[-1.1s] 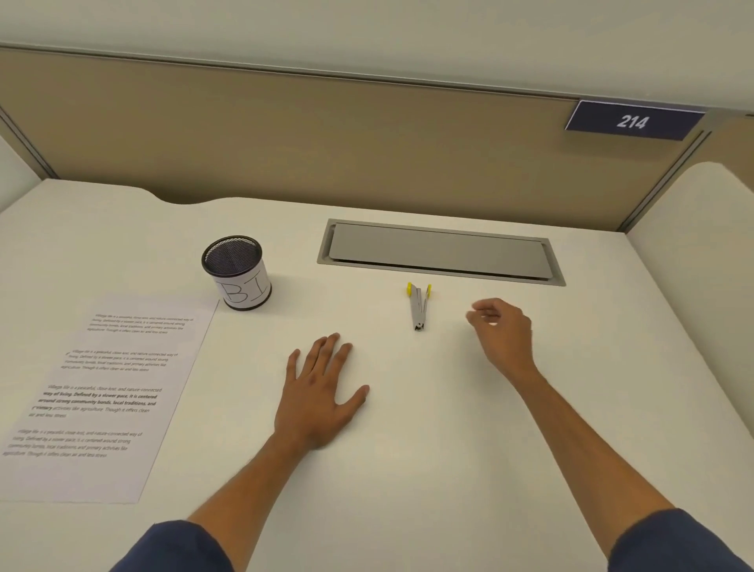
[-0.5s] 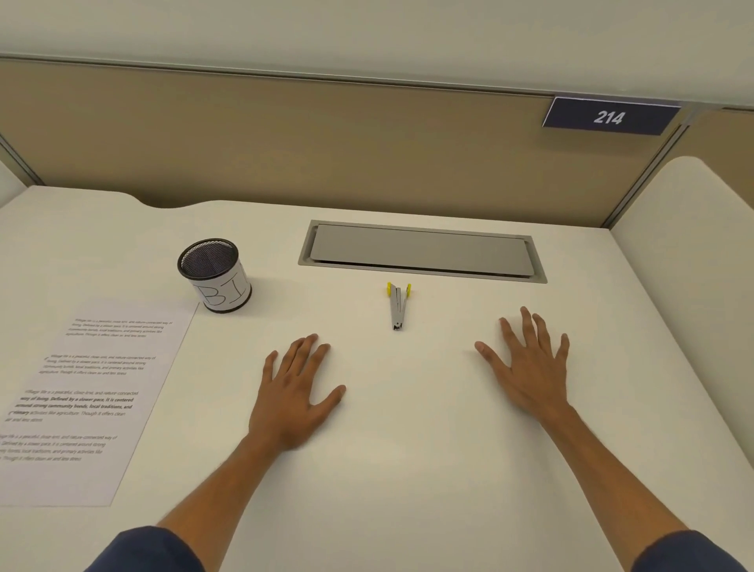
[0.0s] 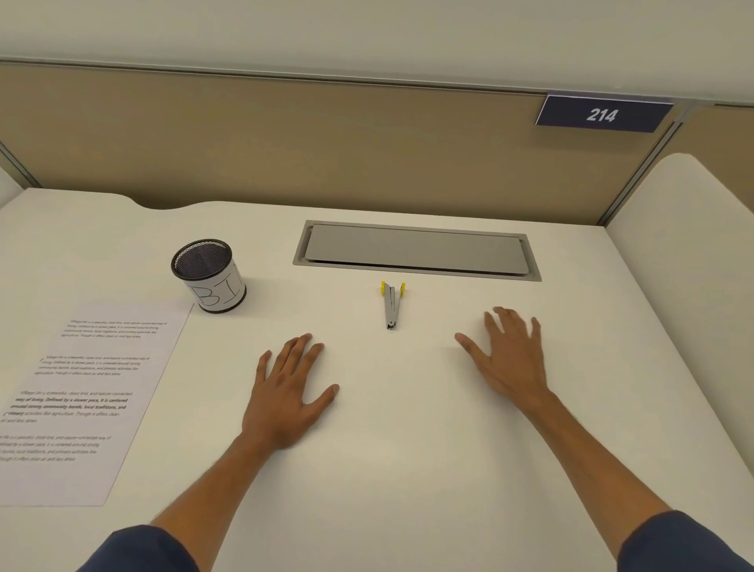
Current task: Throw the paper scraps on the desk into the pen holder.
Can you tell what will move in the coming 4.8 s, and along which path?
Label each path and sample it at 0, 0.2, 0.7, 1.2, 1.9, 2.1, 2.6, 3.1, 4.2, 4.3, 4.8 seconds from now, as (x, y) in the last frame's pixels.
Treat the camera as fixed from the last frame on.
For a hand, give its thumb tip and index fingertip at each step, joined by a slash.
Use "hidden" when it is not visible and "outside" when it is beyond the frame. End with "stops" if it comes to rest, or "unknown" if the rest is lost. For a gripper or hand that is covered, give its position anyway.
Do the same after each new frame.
tiny white paper scrap: hidden (503, 326) (503, 326) (503, 326) (503, 326) (503, 326) (503, 327) hidden hidden hidden (206, 247)
right hand: (463, 336)/(488, 317) (410, 353)/(419, 315) (393, 319)/(426, 287) (450, 334)/(497, 311) (514, 327)/(505, 325) (515, 329)/(508, 329) (511, 329)/(504, 333) (524, 331)/(513, 334) (391, 280)/(389, 285) (342, 265)/(340, 271) (216, 244)/(211, 251)

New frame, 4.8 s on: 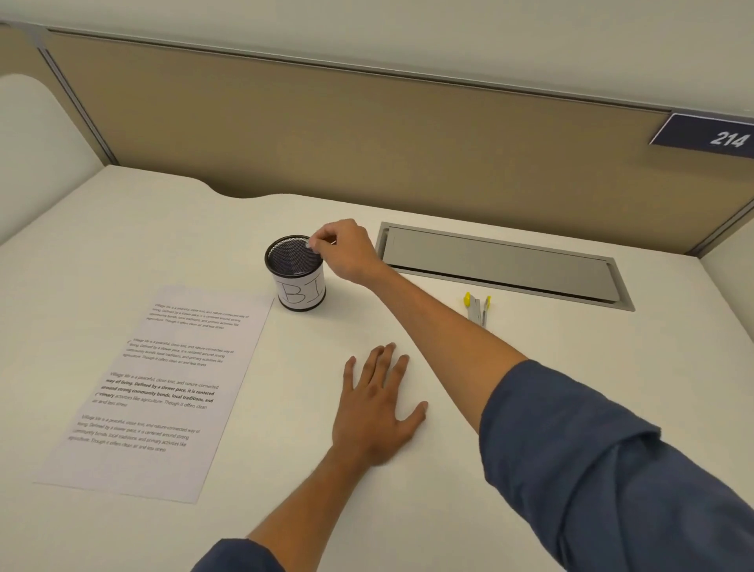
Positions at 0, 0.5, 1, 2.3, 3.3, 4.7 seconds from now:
tiny white paper scrap: hidden hidden hidden hidden (582, 355) (305, 237)
right hand: (317, 242)/(309, 250) (314, 249)/(303, 248) (471, 330)/(464, 325) (596, 369)/(604, 352) (613, 365)/(596, 368) (311, 237)/(313, 253)

